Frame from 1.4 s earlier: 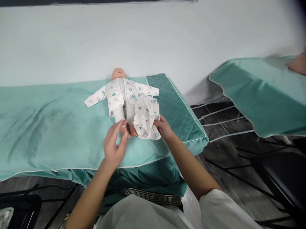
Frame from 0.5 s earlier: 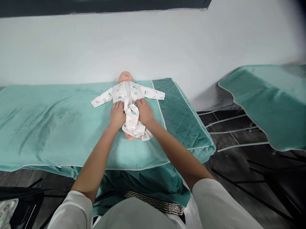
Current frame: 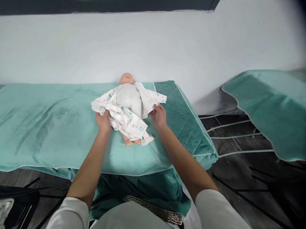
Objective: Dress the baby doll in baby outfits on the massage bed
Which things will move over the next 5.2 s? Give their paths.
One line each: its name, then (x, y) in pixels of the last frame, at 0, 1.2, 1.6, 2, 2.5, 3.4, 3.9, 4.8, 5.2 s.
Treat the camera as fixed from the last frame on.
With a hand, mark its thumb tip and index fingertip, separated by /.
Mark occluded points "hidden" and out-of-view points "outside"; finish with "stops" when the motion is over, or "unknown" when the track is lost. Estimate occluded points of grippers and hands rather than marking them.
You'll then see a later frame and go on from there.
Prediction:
white printed baby pants: (125, 121) (119, 113) (122, 127) (124, 133) (132, 135) (127, 136) (137, 145) (130, 137) (131, 131)
white printed baby jacket: (139, 98) hidden (131, 100) stops
left hand: (110, 109)/(106, 105) (98, 90)/(92, 86) (115, 111)/(118, 107) (129, 126)/(131, 119) (129, 131)/(131, 121) (128, 121)/(128, 115) (134, 138)/(136, 135) (129, 123)/(130, 121) (128, 116)/(129, 115)
right hand: (154, 105)/(155, 108) (116, 81)/(140, 75) (122, 80)/(130, 90) (129, 92)/(123, 100) (131, 102)/(122, 107) (134, 120)/(130, 117) (140, 141)/(139, 136) (142, 132)/(143, 128) (143, 121)/(144, 118)

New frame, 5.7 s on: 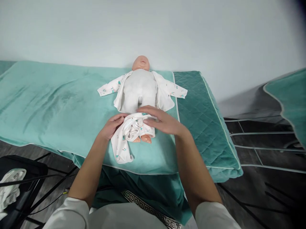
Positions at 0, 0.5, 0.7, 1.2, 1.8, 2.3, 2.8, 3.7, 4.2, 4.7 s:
white printed baby pants: (132, 130) (134, 133) (134, 130) (135, 123) (131, 126) (135, 123) (134, 124) (135, 123) (137, 133) (140, 139)
left hand: (126, 118)/(129, 117) (133, 131)/(132, 127) (135, 124)/(129, 123) (130, 102)/(125, 104) (130, 101)/(125, 104) (136, 111)/(132, 100) (134, 108)/(133, 104) (136, 114)/(132, 115) (131, 125)/(129, 127) (134, 149)/(133, 148)
right hand: (143, 120)/(137, 115) (133, 117)/(138, 120) (135, 108)/(138, 113) (136, 111)/(136, 110) (136, 127)/(132, 118) (138, 101)/(137, 102) (138, 104)/(134, 104) (135, 108)/(135, 103) (133, 120)/(131, 120) (139, 126)/(132, 126)

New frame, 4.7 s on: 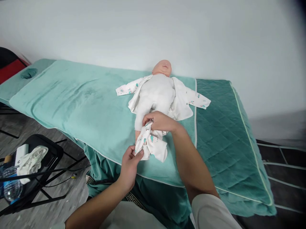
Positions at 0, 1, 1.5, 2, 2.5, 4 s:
white printed baby pants: (150, 141) (144, 135) (140, 133) (143, 135) (142, 132) (143, 122)
left hand: (142, 149)/(142, 148) (133, 129)/(132, 130) (132, 120)/(132, 118) (135, 134)/(132, 124) (132, 119)/(130, 116) (131, 108)/(130, 112)
right hand: (150, 128)/(143, 127) (144, 127)/(145, 125) (144, 127)/(148, 124) (146, 124)/(148, 122) (147, 125)/(146, 122) (152, 108)/(154, 108)

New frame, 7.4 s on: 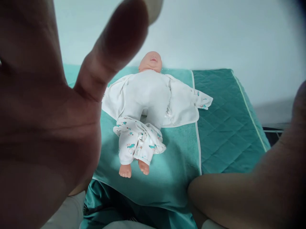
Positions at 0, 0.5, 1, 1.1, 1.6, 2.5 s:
white printed baby pants: (139, 140) (139, 140) (139, 140) (139, 140) (139, 137) (141, 130)

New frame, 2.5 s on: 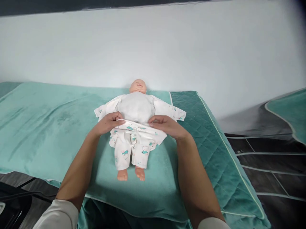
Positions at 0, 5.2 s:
white printed baby pants: (135, 141) (126, 123)
left hand: (126, 121)/(120, 123) (109, 94)/(107, 88)
right hand: (148, 124)/(148, 125) (162, 97)/(163, 80)

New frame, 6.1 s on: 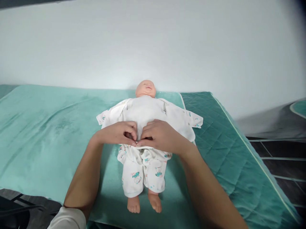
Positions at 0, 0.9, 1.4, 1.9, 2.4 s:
white printed baby pants: (144, 165) (142, 149) (143, 150) (144, 152) (144, 152)
left hand: (138, 145)/(135, 144) (128, 111)/(126, 114) (126, 131)/(127, 125) (125, 125)/(125, 121) (127, 127)/(130, 120)
right hand: (137, 142)/(145, 146) (163, 117)/(165, 115) (161, 117)/(163, 113) (162, 131)/(164, 128) (160, 131)/(161, 124)

